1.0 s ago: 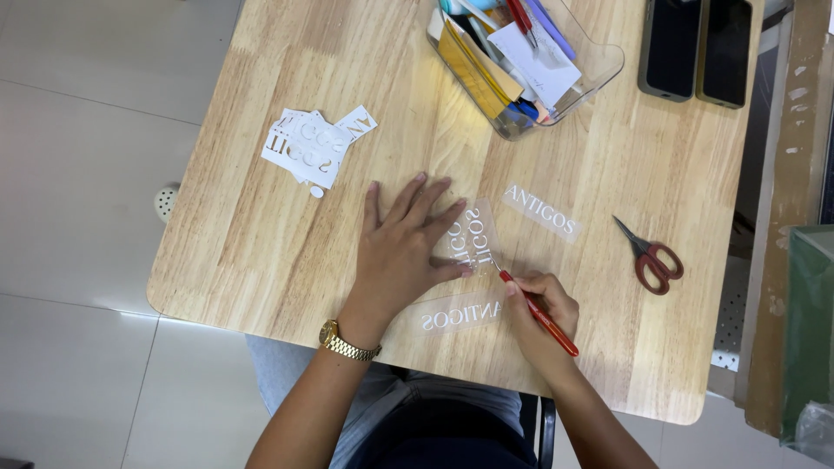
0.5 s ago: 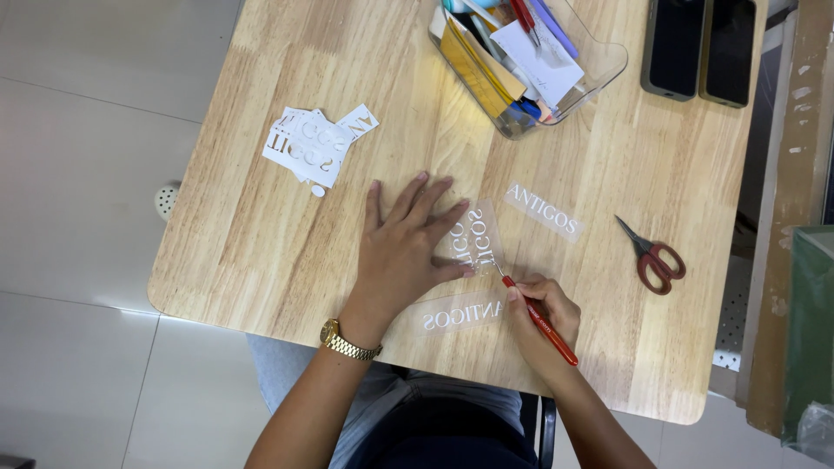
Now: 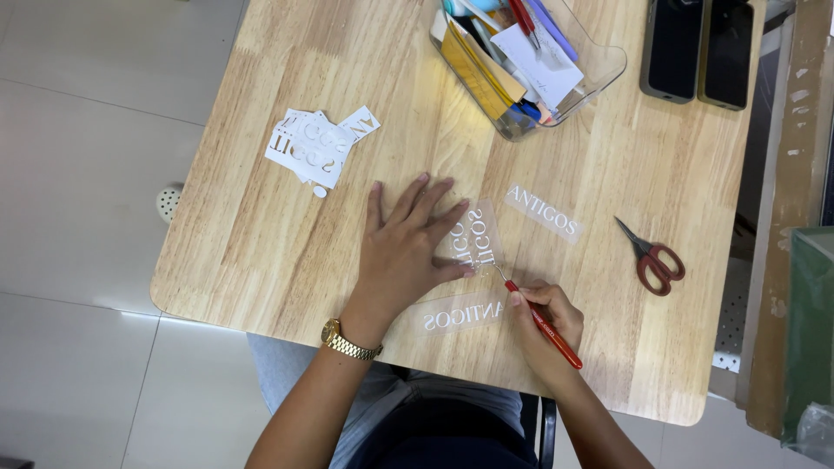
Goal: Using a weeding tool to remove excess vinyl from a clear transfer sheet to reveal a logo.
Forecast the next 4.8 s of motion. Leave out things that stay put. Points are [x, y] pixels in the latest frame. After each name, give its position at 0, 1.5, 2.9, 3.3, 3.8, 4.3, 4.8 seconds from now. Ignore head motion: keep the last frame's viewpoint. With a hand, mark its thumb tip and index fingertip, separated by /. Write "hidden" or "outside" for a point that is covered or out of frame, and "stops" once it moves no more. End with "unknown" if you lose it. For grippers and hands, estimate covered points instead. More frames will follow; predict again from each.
red weeding tool: [542, 323] [538, 321] [540, 334] [537, 339] [579, 322] [549, 251] [546, 238]
clear transfer sheet with two rows of white lettering: [470, 238] [469, 240] [442, 228] [438, 237] [479, 238] [480, 221] [478, 220]
left hand: [469, 277]/[465, 207] [472, 277]/[464, 208] [429, 251]/[418, 191] [433, 256]/[405, 184] [483, 282]/[462, 203] [479, 256]/[479, 199] [484, 255]/[475, 195]
right hand: [514, 295]/[519, 301] [508, 293]/[514, 294] [515, 302]/[518, 303] [515, 305]/[517, 306] [556, 285]/[561, 285] [516, 223]/[517, 225] [511, 219]/[513, 221]

